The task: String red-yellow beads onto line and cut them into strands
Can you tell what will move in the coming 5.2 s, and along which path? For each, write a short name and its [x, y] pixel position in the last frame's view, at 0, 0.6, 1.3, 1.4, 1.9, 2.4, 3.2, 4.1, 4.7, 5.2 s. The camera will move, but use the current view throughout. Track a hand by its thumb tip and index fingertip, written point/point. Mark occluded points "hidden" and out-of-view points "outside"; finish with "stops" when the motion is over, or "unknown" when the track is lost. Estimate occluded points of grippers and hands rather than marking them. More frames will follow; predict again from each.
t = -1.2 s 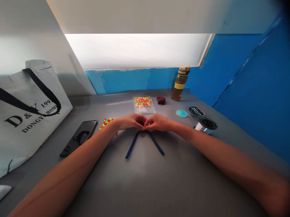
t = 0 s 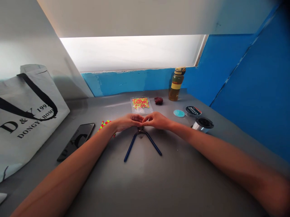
blue-handled cutting pliers: [141, 134] [141, 134] [141, 134] [141, 134] [142, 133] [136, 124] [148, 110] [149, 111] [150, 115] [150, 114]
left hand: [142, 126]/[146, 122] [142, 118]/[142, 115] [141, 115]/[140, 113] [141, 116]/[140, 114] [141, 116]/[141, 113] [141, 116]/[141, 114] [141, 115]/[141, 113] [141, 117]/[141, 114] [142, 114]/[142, 116] [142, 114]/[144, 116]
right hand: [143, 124]/[142, 125] [143, 117]/[146, 122] [149, 130]/[156, 133] [155, 129]/[159, 132] [147, 139]/[155, 137] [143, 123]/[146, 122] [147, 114]/[146, 114] [152, 116]/[151, 109] [147, 119]/[152, 118] [148, 118]/[152, 122]

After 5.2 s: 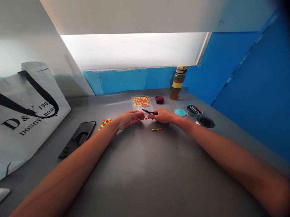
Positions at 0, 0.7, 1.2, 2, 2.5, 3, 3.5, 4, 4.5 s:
blue-handled cutting pliers: [150, 113] [149, 108] [151, 109] [150, 110] [149, 111] [150, 110] [151, 108] [151, 108] [153, 106]
short red-yellow bead strand: [156, 129] [152, 131] [148, 131] [148, 132] [148, 132] [148, 132] [149, 131] [151, 131] [152, 129]
left hand: [143, 113]/[144, 115] [150, 119]/[154, 117] [141, 104]/[145, 107] [144, 111]/[145, 113] [144, 112]/[145, 114] [144, 112]/[145, 114] [145, 115]/[146, 116] [146, 117]/[147, 118] [147, 121]/[148, 121]
right hand: [148, 117]/[152, 120] [144, 111]/[150, 116] [150, 111]/[152, 115] [150, 114]/[152, 117] [149, 114]/[152, 118] [149, 115]/[152, 118] [150, 112]/[154, 116] [150, 113]/[153, 116] [152, 111]/[154, 114]

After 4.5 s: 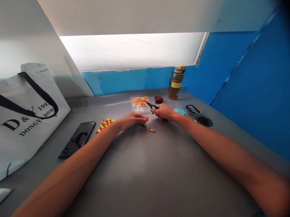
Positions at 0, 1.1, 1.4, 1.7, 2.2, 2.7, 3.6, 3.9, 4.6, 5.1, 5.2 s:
left hand: [146, 121]/[147, 121] [141, 117]/[145, 115] [143, 117]/[144, 113] [145, 114]/[146, 107] [146, 113]/[148, 108] [147, 112]/[149, 110] [151, 116]/[153, 113] [149, 118]/[152, 117] [147, 118]/[153, 112] [143, 118]/[148, 116] [140, 118]/[144, 117]

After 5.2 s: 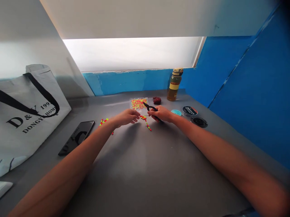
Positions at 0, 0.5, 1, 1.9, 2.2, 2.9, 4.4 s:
left hand: [138, 118]/[142, 117] [144, 120]/[145, 119] [143, 120]/[144, 120] [144, 120]/[146, 118] [144, 120]/[145, 120] [143, 119]/[143, 120] [140, 112]/[139, 112]
right hand: [148, 113]/[152, 117] [147, 114]/[150, 118] [147, 114]/[154, 119] [147, 114]/[151, 119] [147, 114]/[152, 119] [147, 115]/[152, 119] [144, 119]/[148, 119]

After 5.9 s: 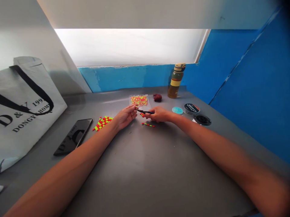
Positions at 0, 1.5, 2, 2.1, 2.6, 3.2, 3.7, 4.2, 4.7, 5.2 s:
blue-handled cutting pliers: [145, 112] [144, 113] [144, 113] [144, 113] [144, 113] [145, 113] [145, 112] [145, 112] [148, 116] [140, 130]
left hand: [136, 106]/[137, 105] [136, 106]/[136, 106] [136, 106]/[136, 106] [136, 105]/[136, 106] [136, 106]/[137, 105] [137, 107]/[139, 108] [136, 106]/[138, 107] [136, 106]/[138, 106] [135, 103]/[135, 104] [133, 101]/[133, 101]
right hand: [145, 117]/[145, 118] [144, 118]/[147, 120] [144, 117]/[146, 120] [144, 117]/[146, 120] [144, 118]/[147, 121] [144, 118]/[147, 121] [145, 117]/[146, 119] [144, 117]/[147, 120] [147, 125]/[147, 115] [152, 128]/[147, 123]

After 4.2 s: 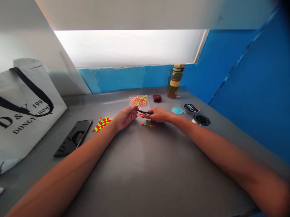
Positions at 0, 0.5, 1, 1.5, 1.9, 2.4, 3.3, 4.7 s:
blue-handled cutting pliers: [145, 112] [148, 117] [140, 131] [140, 127] stops
left hand: [136, 106]/[137, 107] [134, 103]/[135, 104] [133, 102]/[133, 102] [134, 102]/[135, 102] [134, 101]/[136, 101] [136, 104]/[137, 105] [144, 116]/[145, 116] [143, 122]/[144, 118]
right hand: [144, 117]/[147, 120] [147, 125]/[147, 116] [152, 129]/[147, 124] [145, 128]/[147, 126] [144, 114]/[140, 106] [146, 115]/[143, 114] [144, 115]/[144, 113] [143, 119]/[142, 120]

